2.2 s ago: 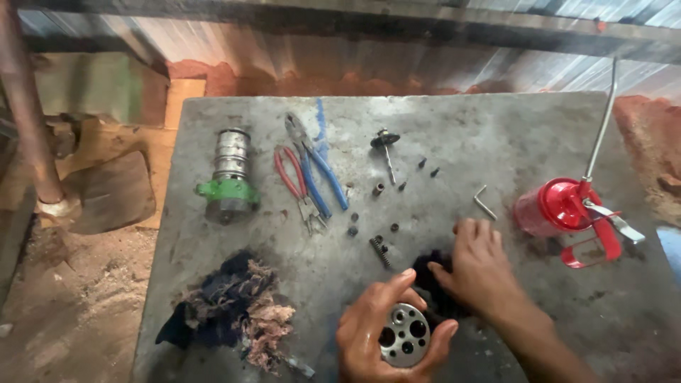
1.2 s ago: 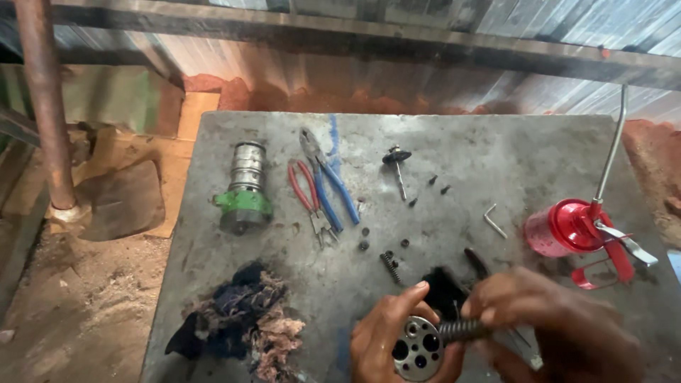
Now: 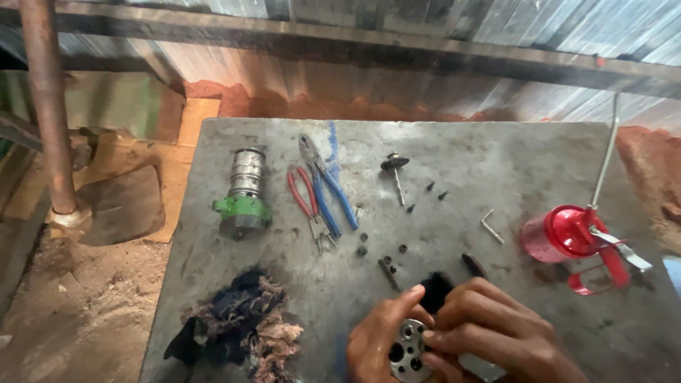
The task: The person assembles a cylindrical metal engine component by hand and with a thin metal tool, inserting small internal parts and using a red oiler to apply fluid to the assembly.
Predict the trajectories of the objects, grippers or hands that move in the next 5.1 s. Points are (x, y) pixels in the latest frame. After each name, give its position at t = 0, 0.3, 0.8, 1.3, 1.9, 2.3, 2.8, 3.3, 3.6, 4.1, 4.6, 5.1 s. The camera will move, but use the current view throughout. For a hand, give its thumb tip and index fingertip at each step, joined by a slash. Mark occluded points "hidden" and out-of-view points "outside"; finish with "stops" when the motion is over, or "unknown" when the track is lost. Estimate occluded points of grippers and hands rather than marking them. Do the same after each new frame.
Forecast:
metal cylinder with bored holes: (411, 351) (412, 351) (415, 328) (415, 313) (415, 316) (403, 311) (402, 318) (422, 318) (412, 305) (400, 305) (401, 300) (415, 310)
red oil can with long spout: (560, 234) (560, 234) (560, 234) (560, 234) (560, 234) (560, 234) (558, 228) (567, 269) (566, 368) (550, 358) (560, 353) (584, 364)
left hand: (428, 334)/(416, 288) (450, 353)/(414, 291) (448, 339)/(423, 288) (450, 326)/(431, 282) (448, 317)/(429, 286) (446, 302)/(417, 279) (440, 321)/(401, 281) (456, 313)/(428, 293) (445, 299)/(420, 282) (426, 290)/(406, 278) (430, 290)/(407, 273) (445, 301)/(423, 281)
right hand: (427, 359)/(437, 341) (425, 358)/(445, 335) (425, 306)/(393, 286) (428, 286)/(402, 257) (427, 304)/(394, 275) (446, 270)/(435, 240) (596, 225)/(592, 240) outside/(648, 253) (662, 329)/(623, 322) (638, 327)/(607, 321) (651, 331)/(617, 323) (674, 349)/(628, 334)

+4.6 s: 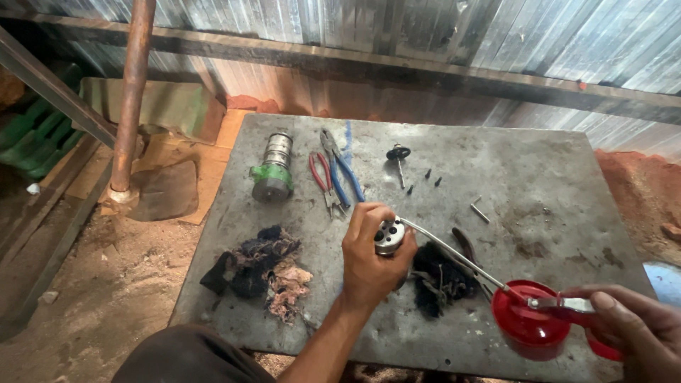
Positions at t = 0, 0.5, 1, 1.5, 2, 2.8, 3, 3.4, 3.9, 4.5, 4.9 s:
metal cylinder with bored holes: (388, 236) (399, 244) (402, 244) (401, 245) (400, 246) (395, 241) (395, 240) (394, 239) (390, 237) (378, 234) (382, 236)
red oil can with long spout: (530, 318) (547, 322) (554, 327) (552, 327) (548, 330) (542, 325) (542, 325) (542, 322) (537, 322) (550, 210) (530, 211)
left hand: (411, 230)/(394, 215) (422, 239)/(405, 220) (424, 239)/(409, 223) (425, 238)/(409, 223) (427, 239)/(408, 224) (424, 236)/(392, 211) (423, 234)/(395, 212) (422, 234)/(392, 210) (419, 232)/(389, 207) (396, 237)/(372, 207) (402, 241)/(377, 210)
right hand: (604, 297)/(581, 296) (617, 305)/(586, 301) (624, 313)/(593, 308) (625, 312)/(591, 309) (619, 310)/(587, 309) (613, 304)/(586, 303) (611, 302)/(585, 300) (605, 300)/(583, 299) (604, 300)/(578, 298) (642, 194)/(627, 197) (593, 217)/(571, 218)

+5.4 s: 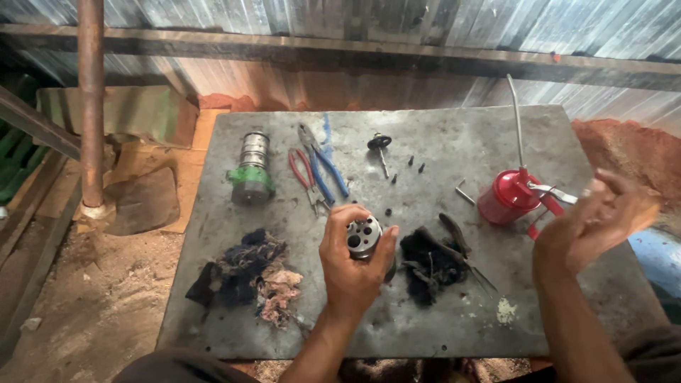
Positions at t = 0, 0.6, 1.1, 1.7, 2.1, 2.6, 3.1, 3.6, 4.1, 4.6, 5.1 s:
metal cylinder with bored holes: (362, 236) (364, 244) (386, 244) (393, 245) (388, 242) (383, 243) (382, 242) (374, 236) (372, 236) (368, 238) (361, 241)
black disc with metal rod: (379, 144) (379, 144) (379, 144) (379, 144) (379, 144) (379, 144) (379, 144) (379, 144) (372, 145) (425, 147) (419, 210)
small black cap: (388, 212) (388, 218) (388, 225) (389, 226) (390, 226) (387, 228) (382, 226) (378, 224) (374, 222) hidden hidden
left hand: (393, 229)/(367, 218) (396, 233)/(374, 222) (418, 237)/(385, 213) (423, 238)/(392, 213) (417, 238)/(381, 208) (410, 239)/(375, 209) (412, 235)/(388, 226) (402, 228)/(378, 220) (403, 229)/(373, 208) (380, 224)/(377, 215) (379, 217)/(379, 215)
right hand: (593, 198)/(587, 189) (394, 213)/(391, 208) (394, 225)/(390, 222) (405, 220)/(403, 214) (398, 239)/(385, 223) (399, 239)/(384, 223) (447, 153)/(453, 166) (394, 161)/(399, 156) (378, 144)/(371, 137) (438, 163)/(440, 143) (434, 208)/(422, 195)

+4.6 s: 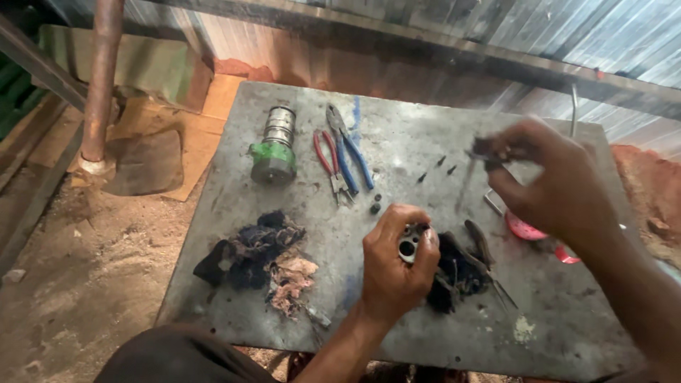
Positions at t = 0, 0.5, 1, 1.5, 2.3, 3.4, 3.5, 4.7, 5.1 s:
black disc with metal rod: (485, 154) (469, 221) (448, 201) (458, 198) (458, 205) (455, 217) (455, 216) (451, 201) (451, 201)
left hand: (427, 231)/(425, 221) (428, 223)/(427, 222) (424, 217)/(424, 201) (435, 220)/(439, 198) (438, 229)/(444, 207) (433, 229)/(429, 219) (434, 227)/(430, 218) (457, 243)/(449, 230) (469, 253)/(437, 197)
right hand: (490, 172)/(497, 151) (479, 219)/(466, 203) (438, 228)/(428, 215) (449, 217)/(438, 217) (451, 227)/(443, 226) (456, 223)/(460, 208) (465, 224)/(466, 210) (466, 228)/(452, 231) (448, 242)/(443, 229)

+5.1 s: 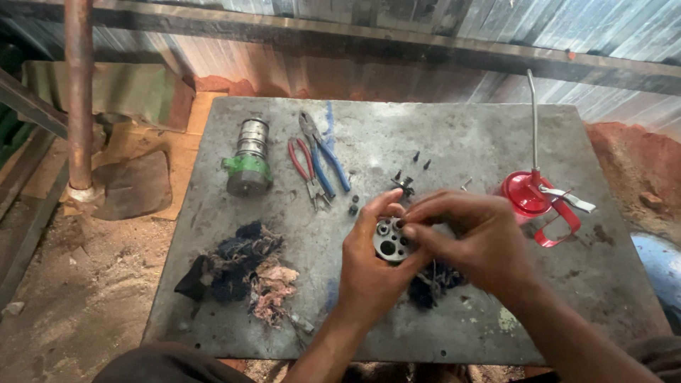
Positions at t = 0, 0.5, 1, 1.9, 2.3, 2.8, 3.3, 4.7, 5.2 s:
metal cylinder with bored holes: (392, 240) (396, 241) (395, 240) (391, 243) (391, 241) (391, 244) (389, 247) (369, 256) (345, 264)
small black rag: (433, 282) (433, 282) (433, 282) (433, 282) (433, 282) (433, 282) (433, 282) (447, 268) (439, 259)
left hand: (435, 244)/(401, 191) (432, 245)/(403, 196) (439, 245)/(396, 194) (423, 245)/(393, 207) (420, 237)/(389, 198) (420, 241)/(394, 207) (421, 244)/(394, 216) (403, 254)/(389, 239) (378, 254)/(362, 241)
right hand: (413, 234)/(407, 221) (414, 233)/(407, 219) (460, 223)/(420, 189) (403, 224)/(371, 210) (406, 223)/(376, 209) (405, 230)/(376, 217) (404, 227)/(370, 213) (449, 286)/(444, 262) (446, 273)/(440, 250)

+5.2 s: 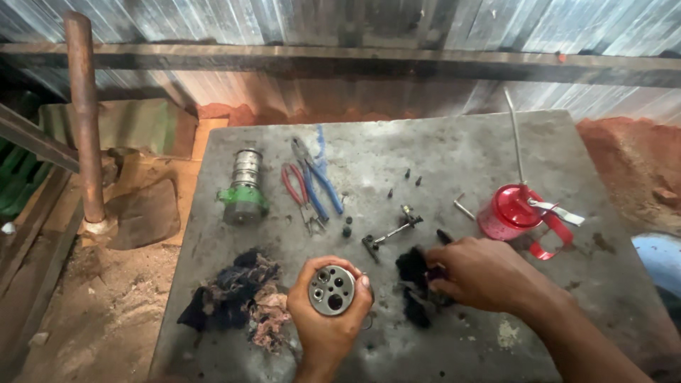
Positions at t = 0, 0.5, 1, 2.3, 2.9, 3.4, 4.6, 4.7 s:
metal cylinder with bored holes: (332, 290) (346, 290) (343, 285) (360, 284) (348, 283) (356, 281) (364, 273) (364, 273)
red oil can with long spout: (510, 213) (510, 213) (510, 213) (505, 214) (510, 214) (576, 254) (577, 286) (577, 288)
small black rag: (419, 285) (416, 288) (425, 297) stops
left hand: (365, 278)/(348, 266) (379, 280)/(359, 267) (378, 274)/(359, 265) (389, 272)/(364, 261) (379, 269)/(355, 262) (386, 268)/(356, 255) (391, 263)/(364, 252) (392, 263)/(365, 252)
right hand: (439, 291)/(432, 267) (413, 270)/(420, 252) (422, 290)/(428, 274) (573, 219)/(552, 235) (576, 215)/(568, 218) (641, 225)/(637, 233) (627, 245)/(623, 255) (625, 246)/(622, 258)

